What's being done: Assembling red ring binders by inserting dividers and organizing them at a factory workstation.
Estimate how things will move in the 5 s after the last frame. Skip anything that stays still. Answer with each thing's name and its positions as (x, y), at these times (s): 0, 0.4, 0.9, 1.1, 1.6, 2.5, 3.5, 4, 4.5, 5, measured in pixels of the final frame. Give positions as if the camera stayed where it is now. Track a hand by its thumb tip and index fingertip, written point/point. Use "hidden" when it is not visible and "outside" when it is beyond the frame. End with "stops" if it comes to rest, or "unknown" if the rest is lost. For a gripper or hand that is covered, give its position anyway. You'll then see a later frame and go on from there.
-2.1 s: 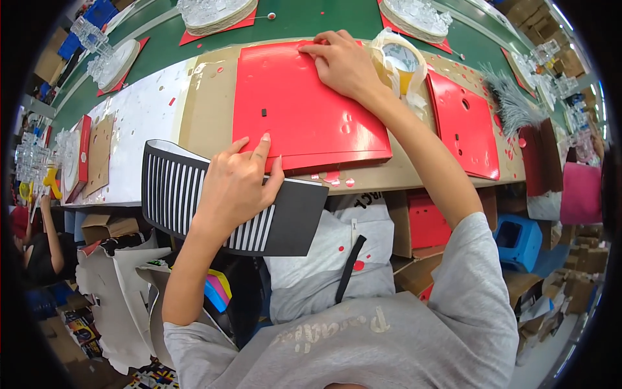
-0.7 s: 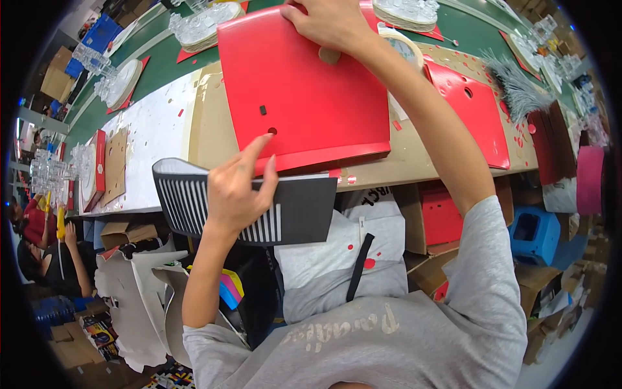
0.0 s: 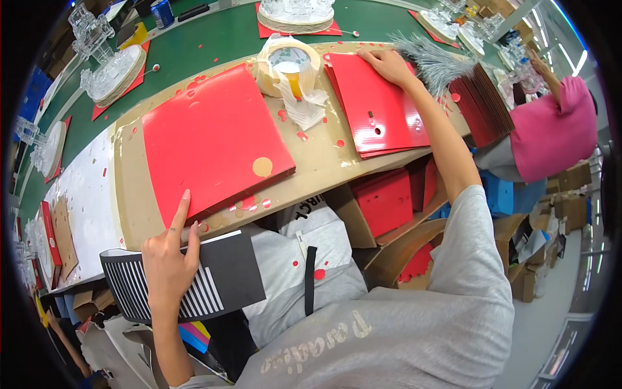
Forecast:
black foam sticker sheet with white stripes: (185, 280) (186, 282) (185, 279) (183, 273) (187, 268) (187, 265) (190, 277) (194, 278) (184, 276) (181, 273)
small black foam pad: hidden hidden hidden hidden hidden hidden hidden (198, 245) (182, 165) (179, 169)
left hand: (191, 229)/(187, 190) (197, 231)/(188, 193) (196, 223)/(189, 195) (195, 220)/(190, 195) (199, 217)/(189, 195) (194, 206)/(189, 195) (180, 207)/(174, 194) (180, 202)/(176, 193) (194, 216)/(191, 197) (198, 218)/(193, 194)
right hand: (360, 53)/(370, 59) (360, 62)/(377, 66) (238, 118)/(223, 104) (215, 127)/(204, 111) (209, 117)/(202, 106) (206, 143)/(191, 133) (211, 245)/(203, 239) (211, 245)/(203, 238) (189, 156)/(190, 150) (185, 162)/(188, 158)

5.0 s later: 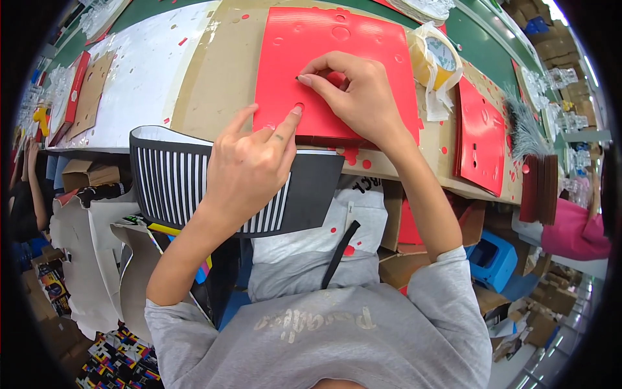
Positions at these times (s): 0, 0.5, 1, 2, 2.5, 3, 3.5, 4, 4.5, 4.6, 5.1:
black foam sticker sheet with white stripes: (233, 189) (237, 185) (237, 182) (238, 184) (252, 197) (253, 214) (280, 193) (281, 199) (281, 201) (281, 199) (244, 208)
red cardboard panel with holes: (335, 75) (335, 75) (335, 75) (365, 57) (515, 123) (465, 132) (486, 136) stops
small black foam pad: (297, 78) (295, 82) (296, 82) (303, 77) (504, 128) (455, 138) (479, 148) stops
small black foam pad: hidden hidden hidden hidden hidden hidden hidden hidden hidden (307, 142) (301, 77)
left hand: (288, 139)/(299, 111) (292, 140)/(300, 111) (291, 140)/(301, 108) (293, 140)/(298, 108) (243, 123)/(252, 98) (263, 136)/(276, 112) (306, 94)/(274, 119) (313, 102)/(277, 132) (308, 99)/(272, 132) (304, 100)/(268, 133) (292, 146)/(286, 108)
right hand: (309, 75)/(311, 74) (305, 83)/(306, 78) (365, 44)/(350, 31) outside (517, 77)/(513, 73) (476, 93)/(475, 88) (330, 158)/(331, 135) (324, 157)/(325, 144) (323, 162)/(324, 150) (322, 162)/(322, 150) (315, 77)/(313, 71)

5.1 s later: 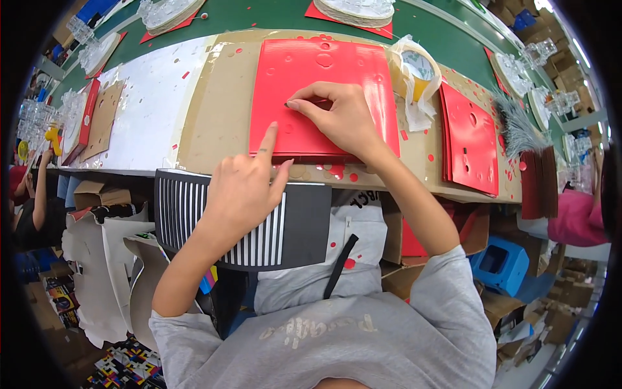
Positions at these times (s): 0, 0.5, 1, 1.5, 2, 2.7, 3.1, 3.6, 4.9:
black foam sticker sheet with white stripes: (243, 222) (238, 214) (241, 210) (239, 210) (238, 205) (239, 205) (239, 207) (245, 216) (245, 203)
red cardboard panel with holes: (324, 97) (324, 97) (324, 97) (324, 97) (324, 97) (329, 88) (329, 89) (348, 79) (474, 139)
small black foam pad: (287, 104) (288, 107) (285, 107) (286, 107) (287, 108) (285, 105) (285, 105) (303, 104) (465, 149)
left hand: (283, 166)/(276, 132) (287, 168)/(284, 135) (286, 165)/(284, 136) (285, 166)/(285, 134) (286, 165)/(287, 133) (281, 163)/(286, 131) (282, 165)/(287, 130) (271, 175)/(284, 137) (270, 130)/(255, 142)
right hand: (298, 103)/(298, 97) (295, 108)/(296, 103) (293, 111)/(294, 106) (311, 111)/(293, 102) (347, 45)/(343, 40) (330, 43)/(342, 18) (323, 46)/(338, 22) (347, 18)/outside (467, 97)/(466, 89)

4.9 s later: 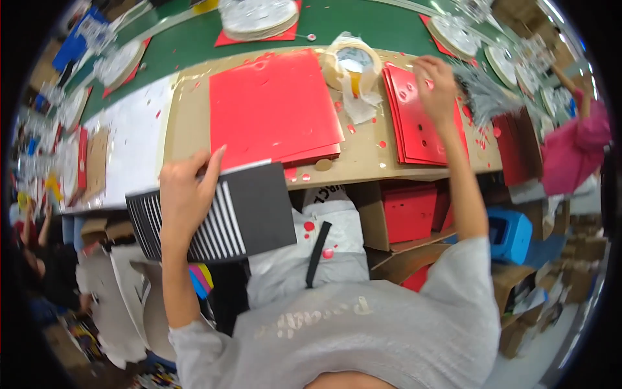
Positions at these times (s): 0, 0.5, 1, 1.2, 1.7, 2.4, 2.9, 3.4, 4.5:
black foam sticker sheet with white stripes: (214, 216) (250, 231) (242, 204) (237, 200) (239, 211) (238, 204) (235, 200) (243, 204) (238, 204)
left hand: (222, 154)/(213, 166) (271, 165)/(259, 179) (231, 130)/(224, 159) (230, 127)/(228, 151) (237, 135)/(241, 144) (247, 129)/(254, 128) (234, 136)/(238, 134) (223, 132)/(229, 144) (246, 123)/(241, 149)
right hand: (413, 76)/(411, 68) (281, 203)/(275, 186) (308, 203)/(318, 157) (310, 183)/(320, 135) (264, 167)/(254, 155) (274, 162)/(265, 148) (263, 165)/(259, 152) (258, 164)/(253, 151) (270, 159)/(266, 147)

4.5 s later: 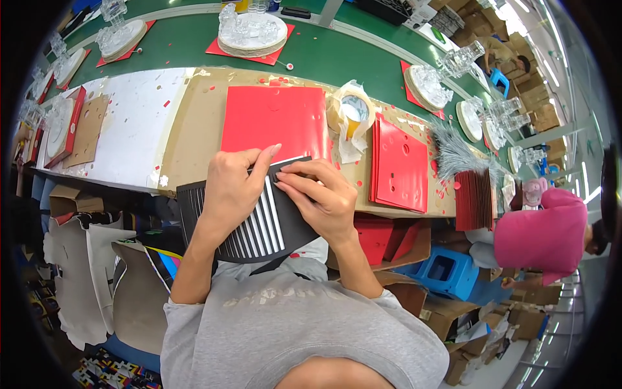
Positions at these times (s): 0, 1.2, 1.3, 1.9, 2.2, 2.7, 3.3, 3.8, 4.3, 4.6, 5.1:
black foam sticker sheet with white stripes: (251, 214) (222, 238) (218, 234) (229, 243) (241, 248) (222, 233) stops
small black foam pad: (277, 176) (250, 146) (249, 145) (249, 145) (251, 145) (246, 146) stops
left hand: (272, 150)/(259, 168) (261, 198)/(256, 168) (261, 197)/(255, 167) (266, 202)/(265, 179) (267, 202)/(264, 179) (259, 194)/(249, 168) (257, 192)/(252, 168) (255, 190)/(251, 166) (253, 189)/(251, 164) (252, 192)/(250, 165) (247, 191)/(247, 164)
right hand: (284, 183)/(286, 174) (257, 147)/(259, 143) (257, 146)/(259, 142) (259, 145)/(261, 142) (259, 144)/(261, 141) (255, 147)/(258, 144) (265, 154)/(258, 148) (288, 130)/(272, 112) (287, 120)/(279, 106) (290, 121)/(277, 107) (279, 112)/(277, 85)

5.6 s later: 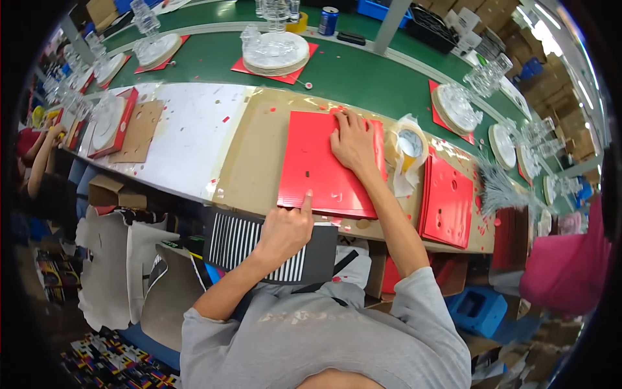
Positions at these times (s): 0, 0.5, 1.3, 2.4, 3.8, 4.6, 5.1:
black foam sticker sheet with white stripes: (270, 248) (264, 246) (270, 241) (293, 238) (250, 241) (257, 239) (259, 240)
red cardboard panel with holes: (330, 162) (338, 150) (452, 197) stops
small black foam pad: (307, 174) (303, 173) (439, 203) stops
small black foam pad: hidden hidden hidden (326, 218) (308, 169) stops
left hand: (307, 214)/(308, 191) (302, 211)/(305, 192) (284, 191)/(269, 201) (331, 189)/(313, 200) (304, 213)/(304, 188) stops
right hand: (336, 131)/(339, 112) (323, 103)/(332, 95) (455, 151)/(454, 154) (333, 223)/(335, 216) (312, 168)/(314, 165) (310, 168)/(312, 162) (344, 153)/(337, 143)

